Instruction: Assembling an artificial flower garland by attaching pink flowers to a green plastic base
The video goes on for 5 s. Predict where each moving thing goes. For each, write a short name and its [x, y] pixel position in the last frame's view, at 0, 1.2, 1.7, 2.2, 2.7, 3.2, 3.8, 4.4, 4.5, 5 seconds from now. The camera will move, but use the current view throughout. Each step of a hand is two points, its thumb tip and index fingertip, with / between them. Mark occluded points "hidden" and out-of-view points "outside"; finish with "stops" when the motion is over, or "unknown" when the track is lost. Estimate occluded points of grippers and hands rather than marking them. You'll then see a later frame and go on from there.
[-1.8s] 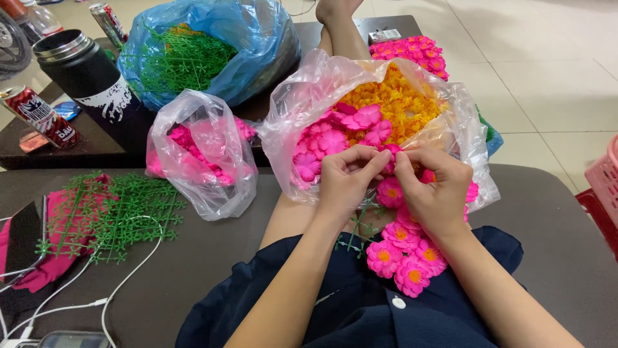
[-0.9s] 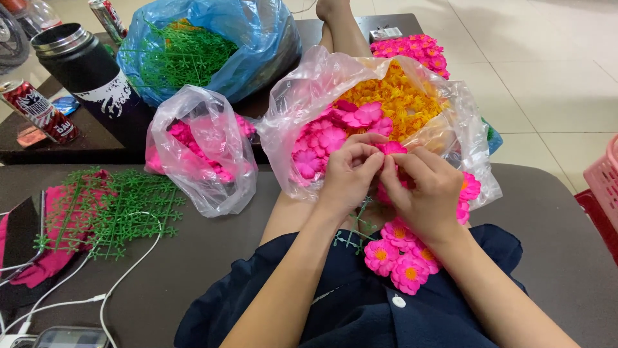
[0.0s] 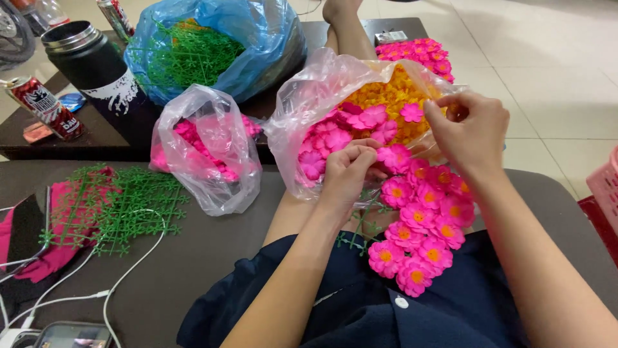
pink flower with yellow center: hidden [379, 159] [375, 153] [382, 155] [375, 148] [370, 149] [378, 148] [383, 148] stops
left hand: [372, 153]/[380, 158] [376, 148]/[376, 143] [366, 139]/[376, 154] [374, 151]/[373, 148] [372, 145]/[370, 139] [362, 144]/[358, 139] [374, 150]/[376, 142] [374, 153]/[380, 142] [375, 154]/[381, 143] [375, 155]/[386, 145]
right hand: [431, 105]/[439, 107] [387, 145]/[386, 155] [388, 152]/[382, 159] [393, 151]/[388, 157] [389, 152]/[386, 153] [378, 157]/[382, 147] [378, 158]/[385, 152] [378, 158]/[384, 150] [379, 157]/[387, 150] [379, 157]/[391, 151]

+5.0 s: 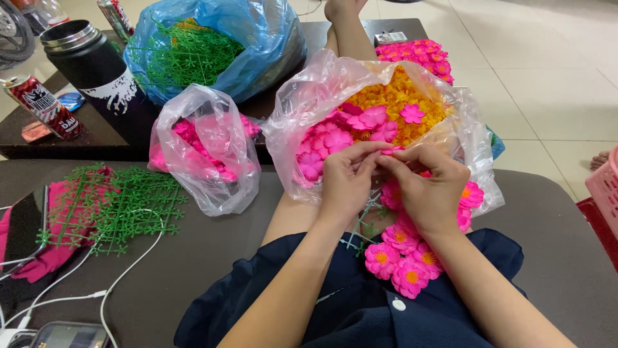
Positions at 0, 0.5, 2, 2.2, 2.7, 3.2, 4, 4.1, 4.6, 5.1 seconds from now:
pink flower with yellow center: [389, 151] [392, 150] [418, 139] [417, 141] [412, 145] [409, 146] [409, 145] [409, 146] [413, 146] [414, 145]
pink petal layer: hidden [369, 121] [382, 153] [379, 153] [380, 157] [379, 160] [380, 163] [380, 162] [382, 162] [388, 159]
left hand: [377, 155]/[388, 145] [376, 130]/[377, 128] [380, 147]/[378, 146] [379, 146]/[374, 139] [381, 153]/[379, 148] [383, 154]/[379, 149] [385, 157]/[376, 149] [387, 156]/[377, 147] [394, 166]/[383, 143] [388, 159]/[376, 148]
right hand: [381, 157]/[392, 151] [378, 151]/[387, 139] [392, 147]/[422, 123] [389, 151]/[417, 126] [384, 158]/[413, 131] [388, 152]/[411, 129] [384, 156]/[409, 129] [384, 157]/[408, 129] [393, 151]/[416, 130] [397, 146]/[413, 131]

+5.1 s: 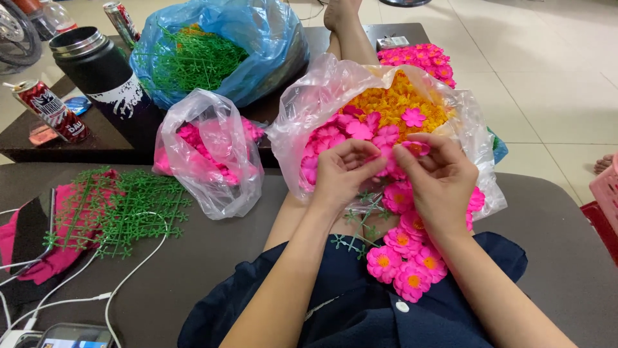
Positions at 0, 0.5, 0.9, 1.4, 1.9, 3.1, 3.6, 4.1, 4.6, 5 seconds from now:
pink flower with yellow center: [414, 148] [410, 150] [411, 151] [414, 151] [411, 154] [386, 163] [385, 162] [389, 155] stops
pink petal layer: [389, 161] [377, 151] [382, 157] [386, 160] [389, 163] [374, 149] [377, 152] [386, 151] hidden hidden
left hand: [389, 162]/[377, 151] [381, 155]/[373, 147] [383, 155]/[376, 146] [384, 158]/[374, 151] [387, 162]/[378, 154] [367, 145]/[365, 139] [374, 149]/[374, 140] [381, 153]/[383, 143] [383, 153]/[385, 143] [376, 166]/[385, 140]
right hand: [398, 149]/[414, 134] [388, 159]/[410, 133] [392, 154]/[414, 134] [393, 153]/[413, 136] [392, 152]/[408, 140] [375, 167]/[384, 159] [375, 164]/[387, 158] [380, 161]/[391, 158] [381, 158]/[409, 150] [374, 163]/[384, 144]

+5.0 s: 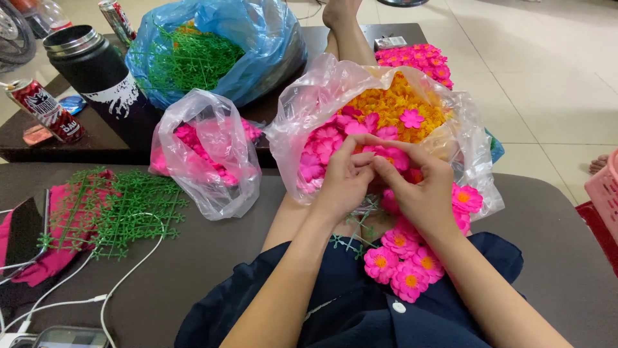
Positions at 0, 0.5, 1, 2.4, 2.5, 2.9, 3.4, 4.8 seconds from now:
pink flower with yellow center: [390, 157] [388, 157] [393, 156] [401, 156] [403, 156] [408, 157] [412, 149] [413, 154]
left hand: [375, 167]/[384, 140] [374, 164]/[373, 144] [379, 162]/[372, 143] [378, 151]/[373, 147] [371, 147]/[372, 150] [351, 154]/[360, 125] [374, 143]/[366, 136] [371, 138]/[376, 146]
right hand: [374, 163]/[383, 144] [377, 161]/[383, 148] [379, 157]/[382, 147] [387, 153]/[387, 142] [386, 152]/[389, 140] [387, 149]/[388, 142] [387, 158]/[405, 133] [390, 166]/[409, 143]

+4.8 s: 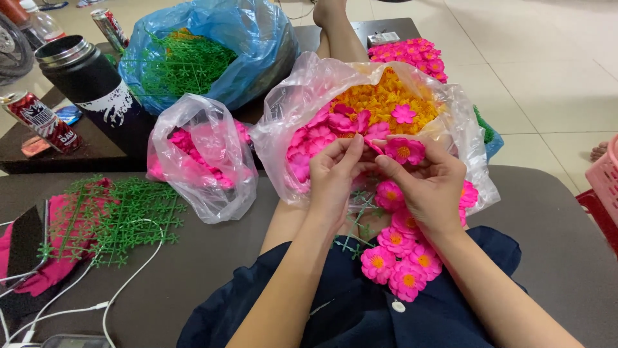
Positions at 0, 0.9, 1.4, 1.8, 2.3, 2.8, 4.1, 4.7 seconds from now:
pink flower with yellow center: [404, 151] [414, 133] [409, 90] [382, 132] [384, 143] [396, 140] [407, 137] [396, 138]
light pink petal layer: [372, 144] [377, 148] [367, 142] [356, 143] [357, 149] [370, 149] [367, 146] [367, 153]
left hand: [360, 136]/[367, 144] [367, 155]/[369, 155] [347, 143]/[337, 148] [346, 142]/[327, 145] [348, 143]/[342, 144] [364, 148]/[355, 144] [360, 156]/[369, 151] [365, 146]/[366, 156]
right hand: [381, 163]/[399, 139] [390, 142]/[412, 135] [391, 100]/[405, 93] [361, 143]/[375, 121] [362, 151]/[375, 142] [381, 137]/[382, 148] [391, 129]/[396, 139] [382, 139]/[387, 144]

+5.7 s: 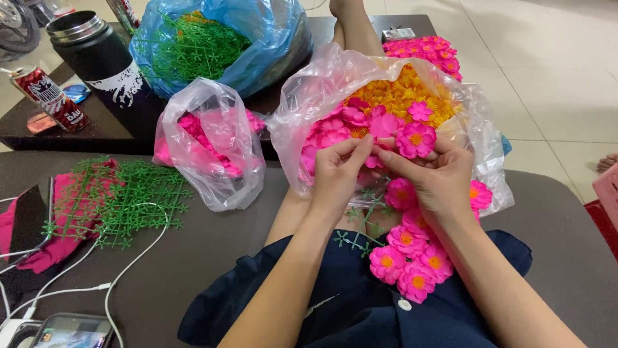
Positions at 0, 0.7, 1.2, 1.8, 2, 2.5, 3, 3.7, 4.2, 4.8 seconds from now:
pink flower with yellow center: [416, 139] [425, 129] [421, 79] [412, 136] [418, 139] [418, 143] [416, 144] [416, 144] [416, 145] [421, 145]
light pink petal layer: [375, 155] [387, 153] [379, 154] [372, 157] [377, 153] [381, 159] [379, 158] [382, 161] stops
left hand: [371, 134]/[379, 145] [384, 156]/[385, 156] [364, 155]/[370, 162] [358, 155]/[359, 162] [364, 152]/[369, 156] [382, 153]/[373, 148] [381, 146]/[374, 151] [387, 149]/[379, 148] [392, 154]/[383, 154] [389, 157]/[378, 149]
right hand: [378, 156]/[400, 137] [394, 142]/[415, 132] [394, 93]/[410, 88] [386, 158]/[397, 140] [389, 154]/[402, 139] [389, 157]/[403, 143] [386, 166]/[402, 142] [386, 167]/[402, 140] [386, 166]/[402, 140] [389, 162]/[407, 141]

